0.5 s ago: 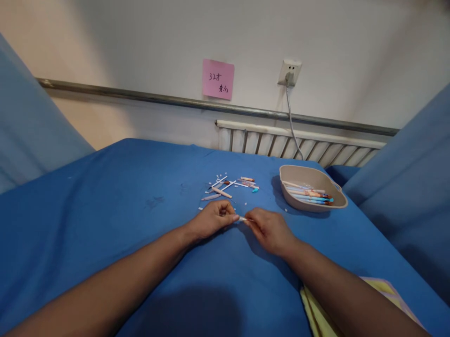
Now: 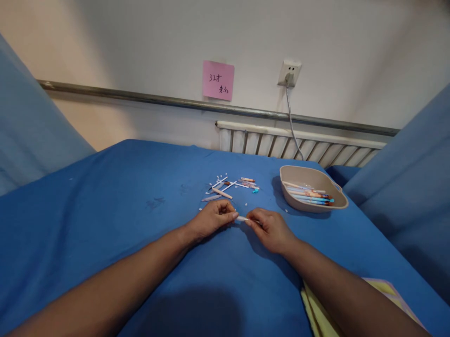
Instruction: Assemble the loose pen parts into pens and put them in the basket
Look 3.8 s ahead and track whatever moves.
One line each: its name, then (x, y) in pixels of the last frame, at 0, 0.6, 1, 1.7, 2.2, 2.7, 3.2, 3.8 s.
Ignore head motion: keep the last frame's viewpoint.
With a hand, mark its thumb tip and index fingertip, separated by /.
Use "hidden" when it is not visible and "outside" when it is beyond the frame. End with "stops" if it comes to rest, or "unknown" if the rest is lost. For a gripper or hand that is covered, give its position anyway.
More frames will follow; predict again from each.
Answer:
white pen: (243, 219) (240, 213) (239, 214) (250, 195) (300, 193) (301, 194) hidden hidden
beige pen barrel: (223, 194) (223, 194) (223, 194) (223, 194) (223, 194) (223, 194) (223, 194) (215, 204)
left hand: (241, 215)/(234, 219) (240, 217)/(237, 212) (239, 216)/(236, 214) (238, 210)/(236, 209) (237, 210)/(234, 209) (207, 182)/(203, 183) (210, 190)/(212, 186) (219, 207)/(218, 206)
right hand: (248, 222)/(247, 224) (248, 219)/(248, 220) (248, 216)/(248, 222) (265, 200)/(259, 198) (310, 197)/(307, 196) (312, 193)/(312, 193) (256, 212)/(253, 212) (229, 194)/(226, 194)

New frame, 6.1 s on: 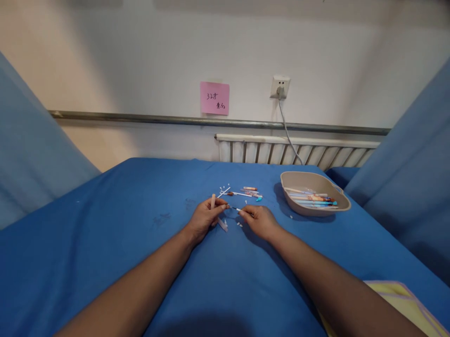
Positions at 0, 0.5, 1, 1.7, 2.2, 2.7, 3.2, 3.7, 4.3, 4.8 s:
beige pen barrel: (213, 203) (216, 205) (219, 209) (216, 207) (222, 207) (224, 211) (224, 210) (224, 209) (224, 210) (227, 216)
left hand: (227, 206)/(226, 204) (231, 208)/(230, 207) (233, 212)/(233, 212) (230, 207)/(232, 206) (228, 206)/(229, 210) (229, 213)/(233, 212) (226, 218)/(224, 222) (224, 210)/(229, 209) (229, 212)/(229, 209) (233, 217)/(235, 216)
right hand: (241, 213)/(241, 218) (241, 213)/(242, 219) (241, 215)/(239, 217) (241, 216)/(232, 209) (244, 213)/(235, 206) (246, 217)/(236, 210) (249, 214)/(240, 210) (247, 216)/(237, 212) (246, 217)/(236, 213) (243, 211)/(241, 215)

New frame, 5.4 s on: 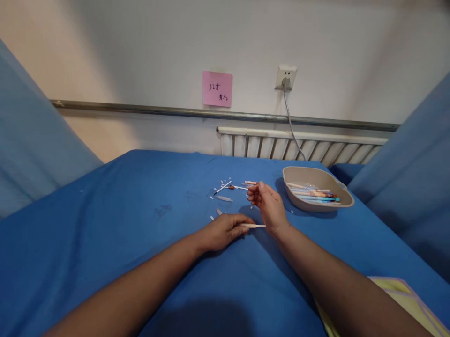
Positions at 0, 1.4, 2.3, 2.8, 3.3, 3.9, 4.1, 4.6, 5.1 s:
beige pen barrel: (247, 226) (211, 191) (215, 194) (211, 202) (212, 205) (213, 205) (213, 206) (225, 204) (237, 215)
white pen refill: (260, 227) (213, 183) (220, 186) (218, 185) (216, 185) (218, 185) (219, 187) (232, 198) (246, 211)
orange patterned pen cap: (250, 183) (250, 183) (250, 183) (250, 183) (250, 183) (249, 183) (248, 184) (252, 197) (256, 205)
pen cap with teal topper: (258, 191) (258, 191) (254, 193) (254, 198) stops
left hand: (252, 228)/(257, 232) (215, 188)/(217, 188) (220, 189)/(222, 191) (219, 190)/(221, 191) (216, 191)/(219, 191) (218, 192)/(219, 192) (220, 192)/(220, 194) (232, 203)/(232, 206) (243, 215)/(245, 220)
right hand: (262, 183)/(252, 191) (229, 232)/(219, 226) (258, 196)/(257, 193) (258, 200)/(258, 198) (258, 199)/(257, 198) (254, 183)/(253, 181) (252, 185)/(251, 186) (259, 194)/(258, 200) (262, 203)/(262, 206)

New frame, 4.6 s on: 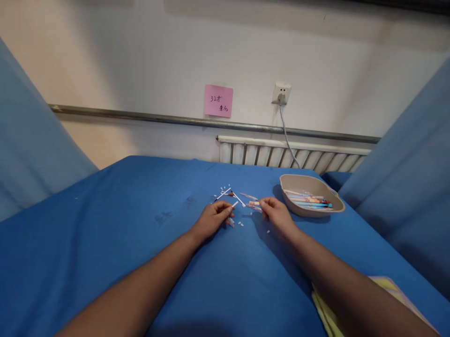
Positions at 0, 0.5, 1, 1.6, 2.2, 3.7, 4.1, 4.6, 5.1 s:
beige pen barrel: (228, 210) (240, 220) (241, 225) (240, 227) (243, 225) (240, 229) (240, 232) (240, 228) (241, 228)
white pen refill: (235, 204) (248, 216) hidden hidden hidden hidden hidden hidden hidden
orange patterned pen cap: (255, 203) (258, 211) (255, 218) (253, 222) (256, 222) (256, 228) (257, 231) (258, 225) (258, 226)
left hand: (235, 209)/(234, 212) (246, 220)/(247, 225) (249, 227)/(252, 222) (250, 228)/(253, 225) (250, 226)/(253, 228) (248, 233)/(245, 233) (249, 234)/(247, 236) (248, 231)/(246, 232) (248, 230)/(248, 231)
right hand: (260, 200)/(259, 206) (263, 208)/(263, 211) (258, 218)/(256, 219) (257, 221)/(254, 222) (253, 226)/(252, 224) (250, 231)/(253, 233) (250, 235)/(252, 233) (251, 228)/(254, 229) (250, 229)/(254, 231)

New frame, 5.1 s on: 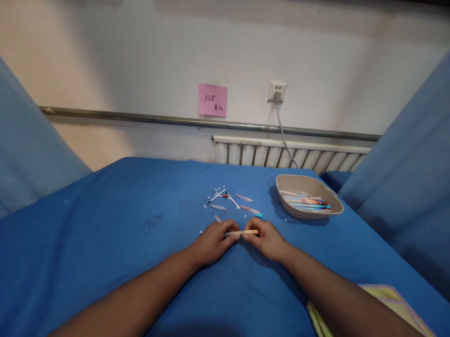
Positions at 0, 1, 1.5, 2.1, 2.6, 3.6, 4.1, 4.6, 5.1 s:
beige pen barrel: (233, 233) (237, 233) (232, 229) (235, 236) (237, 237) (235, 233) (238, 234) (239, 235) (244, 226)
orange patterned pen cap: (250, 231) (249, 224) (243, 221) (247, 230) (250, 229) (250, 230) (251, 228) (252, 230) (252, 218)
brown pen topper: (225, 196) (225, 196) (225, 196) (243, 206) (263, 219) (265, 227) (264, 224) (264, 225) (264, 209)
left hand: (240, 236)/(240, 237) (244, 231)/(245, 237) (237, 218)/(238, 233) (241, 233)/(239, 242) (246, 236)/(243, 244) (244, 235)/(239, 240) (246, 233)/(241, 244) (248, 233)/(244, 245) (250, 228)/(248, 234)
right hand: (242, 234)/(247, 236) (242, 228)/(246, 232) (255, 209)/(251, 214) (225, 199)/(223, 201) (270, 221)/(269, 218) (265, 227)/(263, 226) (262, 223)/(264, 222) (263, 222)/(266, 224) (246, 244)/(247, 234)

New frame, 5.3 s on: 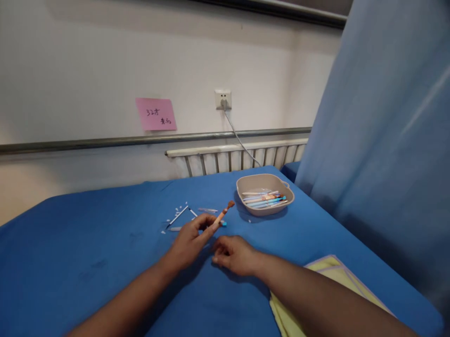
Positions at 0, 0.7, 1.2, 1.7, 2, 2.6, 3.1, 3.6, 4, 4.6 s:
beige pen barrel: (214, 224) (258, 179) hidden hidden hidden hidden hidden hidden hidden hidden
orange patterned pen cap: (221, 215) (265, 177) hidden hidden hidden hidden hidden hidden hidden hidden
brown pen topper: (231, 204) (276, 173) hidden hidden hidden hidden hidden hidden hidden hidden
translucent grey pen barrel: (176, 228) (176, 228) (176, 228) (176, 228) (176, 228) (176, 228) (176, 228) (176, 228) (181, 238) (183, 247)
white refill with dark tip: (178, 216) (178, 216) (178, 216) (178, 216) (178, 216) (178, 216) (178, 216) (181, 218) (183, 229) (185, 245)
white pen refill: (194, 213) (194, 213) (194, 213) (194, 213) (194, 213) (194, 213) (194, 213) (194, 213) (197, 224) (209, 247)
left hand: (220, 225)/(221, 226) (260, 181)/(259, 181) unknown
right hand: (212, 263)/(210, 256) (212, 259)/(211, 253) (213, 257)/(207, 251) (214, 257)/(210, 251) (215, 263)/(211, 260) (223, 245)/(223, 244) unknown

